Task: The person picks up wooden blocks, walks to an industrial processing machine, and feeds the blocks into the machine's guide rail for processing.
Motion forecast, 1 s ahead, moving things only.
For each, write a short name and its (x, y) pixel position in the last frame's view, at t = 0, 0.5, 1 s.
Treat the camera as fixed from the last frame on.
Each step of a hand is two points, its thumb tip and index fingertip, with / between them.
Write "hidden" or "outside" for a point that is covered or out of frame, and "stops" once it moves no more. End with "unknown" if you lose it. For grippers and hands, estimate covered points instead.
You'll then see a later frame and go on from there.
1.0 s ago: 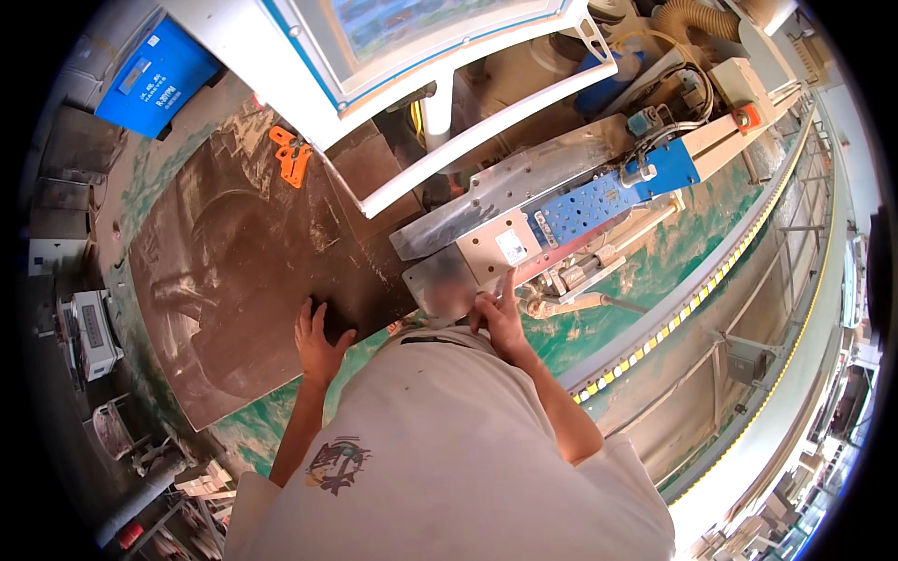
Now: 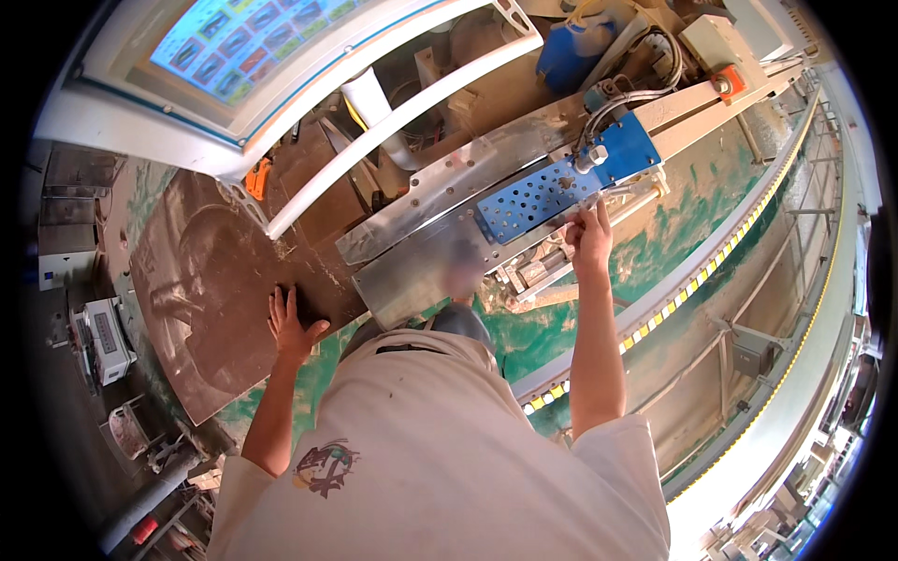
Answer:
left hand: (329, 322)/(290, 286) (351, 332)/(346, 309) (389, 361)/(392, 343)
right hand: (578, 213)/(584, 193) (523, 383)/(529, 365) (520, 471)/(520, 464)

